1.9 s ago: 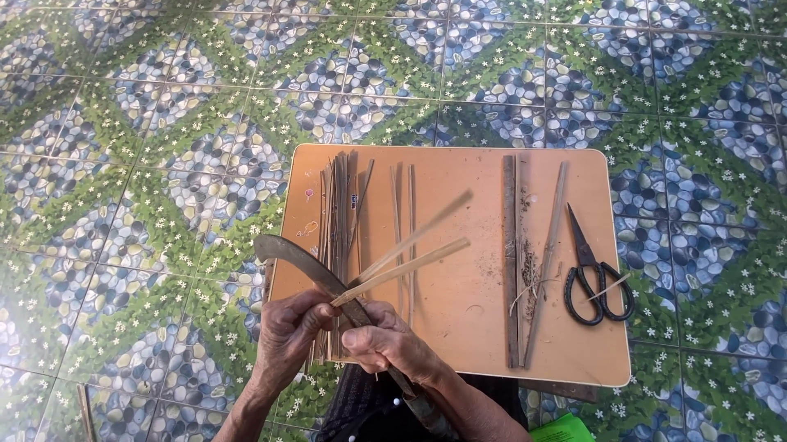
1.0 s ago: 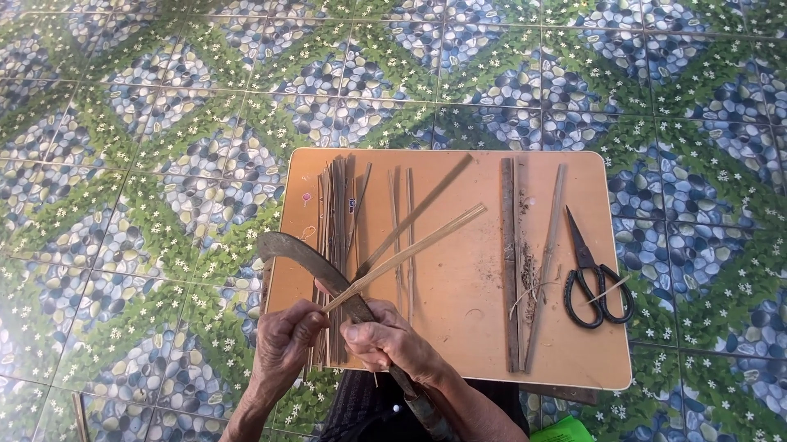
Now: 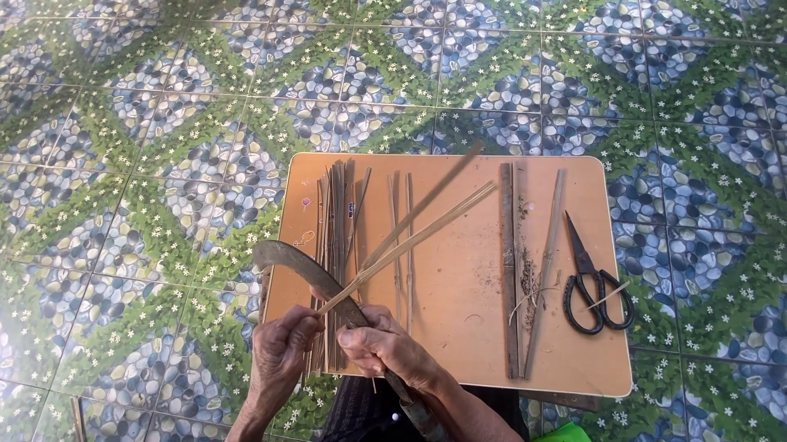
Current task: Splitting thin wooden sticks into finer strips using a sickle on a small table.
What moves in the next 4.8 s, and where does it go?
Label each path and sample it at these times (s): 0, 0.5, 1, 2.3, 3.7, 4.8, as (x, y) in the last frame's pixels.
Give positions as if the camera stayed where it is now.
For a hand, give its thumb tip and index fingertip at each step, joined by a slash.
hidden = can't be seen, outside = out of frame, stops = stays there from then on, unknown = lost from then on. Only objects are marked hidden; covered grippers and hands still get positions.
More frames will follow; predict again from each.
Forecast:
curved sickle with wooden handle: (357, 324) (347, 325) (340, 340) (330, 345) (326, 339) (403, 303)
flat dark bamboo strip: (391, 238) (368, 243) (346, 264) (265, 52) (554, 270) (265, 292)
pale bamboo sliver: hidden hidden (387, 252) (337, 56) (611, 341) (617, 363)
left hand: (314, 318)/(322, 326) (335, 329)/(278, 279) (371, 263)/(379, 278) (321, 87)/(323, 98) (604, 236)/(629, 234) (269, 264)/(293, 269)
right hand: (340, 338)/(312, 298) (335, 342)/(303, 298) (323, 355)/(349, 362) (309, 363)/(277, 330) (311, 319)/(299, 321) (409, 258)/(355, 245)

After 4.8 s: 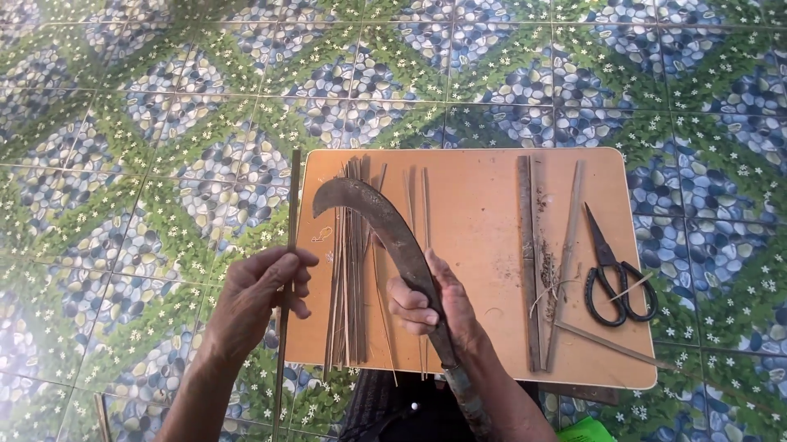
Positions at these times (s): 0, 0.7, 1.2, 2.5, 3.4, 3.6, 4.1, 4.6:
curved sickle with wooden handle: (424, 298) (459, 299) (393, 319) (367, 350) (394, 334) (401, 334) (415, 320) (402, 339)
flat dark bamboo strip: (288, 289) (268, 254) (370, 246) (369, 275) (314, 325) (314, 325) (304, 331) (327, 316)
left hand: (291, 261)/(314, 266) (249, 237)/(258, 227) (322, 258)/(321, 254) (320, 306)/(320, 337) (272, 355)/(277, 374) (271, 354)/(276, 376) (267, 357)/(273, 375) (325, 318)/(337, 316)
right hand: (430, 253)/(374, 241) (475, 259)/(404, 238) (398, 312)/(382, 255) (336, 362)/(368, 264) (366, 346)/(403, 251) (374, 340)/(405, 249) (397, 326)/(431, 240) (374, 344)/(403, 250)

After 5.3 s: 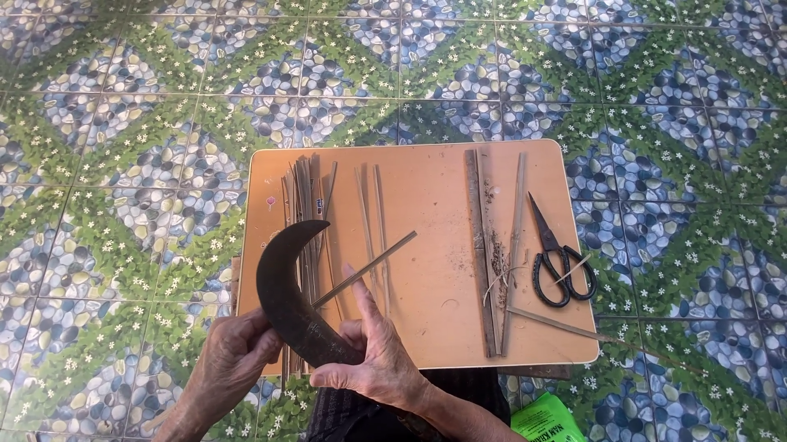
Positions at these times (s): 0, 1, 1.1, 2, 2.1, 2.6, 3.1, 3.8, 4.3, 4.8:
curved sickle with wooden handle: (339, 359) (340, 355) (350, 347) (394, 318) (384, 324) (446, 310) (439, 314) (412, 306) (446, 313) (453, 314)
flat dark bamboo strip: (293, 319) (294, 318) (292, 325) (281, 331) (286, 328) (258, 336) (293, 317) (245, 342) (246, 317) (281, 282)
left hand: (284, 327)/(287, 340) (290, 328)/(313, 316) (279, 333)/(302, 324) (266, 340)/(291, 336) (274, 334)/(297, 329) (246, 344)/(264, 335) (291, 318)/(302, 315) (257, 345)/(258, 322) (246, 318)/(251, 312) (284, 257)/(289, 263)
right hand: (311, 371)/(351, 264) (311, 367)/(341, 266) (323, 362)/(360, 260) (376, 312)/(406, 233) (365, 324)/(394, 237) (435, 284)/(428, 237) (435, 298)/(412, 232) (391, 296)/(396, 248) (435, 287)/(418, 242) (442, 287)/(427, 244)

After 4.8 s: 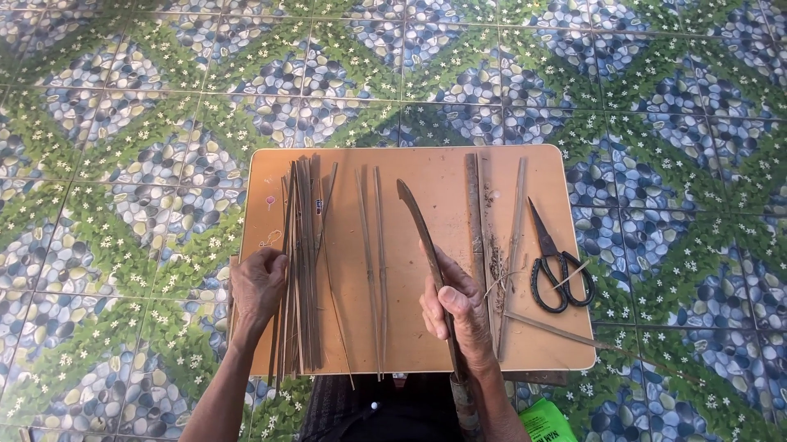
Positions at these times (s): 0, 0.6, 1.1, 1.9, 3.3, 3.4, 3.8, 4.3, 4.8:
curved sickle with wooden handle: (449, 317) (440, 303) (508, 246) (516, 221) (516, 231) stops
left hand: (281, 258)/(286, 264) (291, 259)/(279, 253) (318, 290)/(315, 290) (343, 303)/(342, 299) (318, 303)/(285, 289) (318, 305)/(288, 295) (310, 298)/(292, 298) (300, 296)/(291, 298) (282, 294)/(280, 287)
right hand: (439, 289)/(424, 247) (426, 265)/(416, 232) (472, 175)/(496, 140) (488, 133)/(514, 104) (499, 193)/(524, 168) (506, 215)/(519, 195) (480, 224)/(491, 198) (346, 275)/(337, 271) (333, 266)/(317, 254)

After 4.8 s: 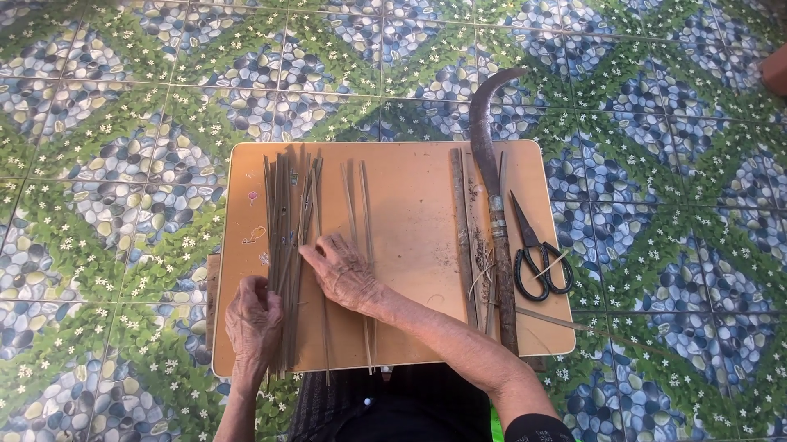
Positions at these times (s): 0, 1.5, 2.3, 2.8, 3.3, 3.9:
left hand: (269, 293)/(267, 285) (254, 296)/(255, 280) (289, 261)/(263, 266) (267, 271)/(265, 266) (259, 274)/(261, 268) (292, 277)/(293, 264)
right hand: (322, 263)/(305, 251) (315, 241)/(323, 248) (298, 296)/(300, 286) (316, 290)/(283, 268) (315, 268)/(309, 265) (313, 275)/(318, 277)

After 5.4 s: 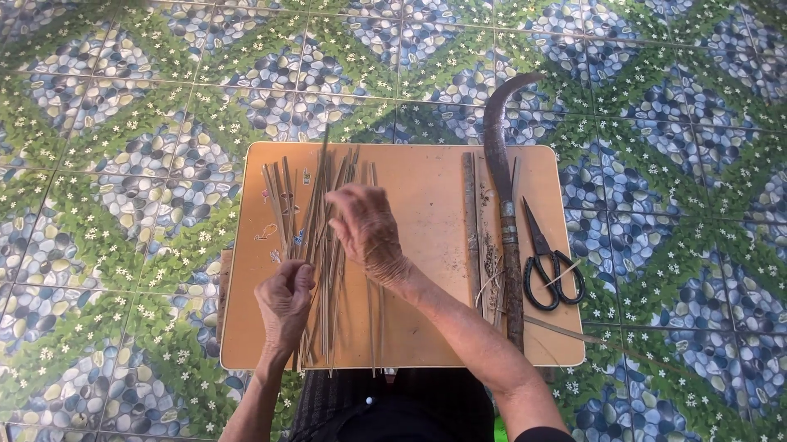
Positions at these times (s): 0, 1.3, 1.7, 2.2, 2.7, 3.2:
long narrow bamboo strip: (315, 215) (363, 256) (379, 257) (391, 236) stops
left hand: (304, 267)/(308, 268) (362, 282)/(367, 293) (365, 282)/(382, 285) (362, 292)/(363, 280) (370, 302)/(365, 286) (335, 289)/(333, 277)
right hand: (333, 215)/(330, 197) (365, 239)/(362, 229) (381, 230)/(377, 216) (395, 225)/(395, 210) stops

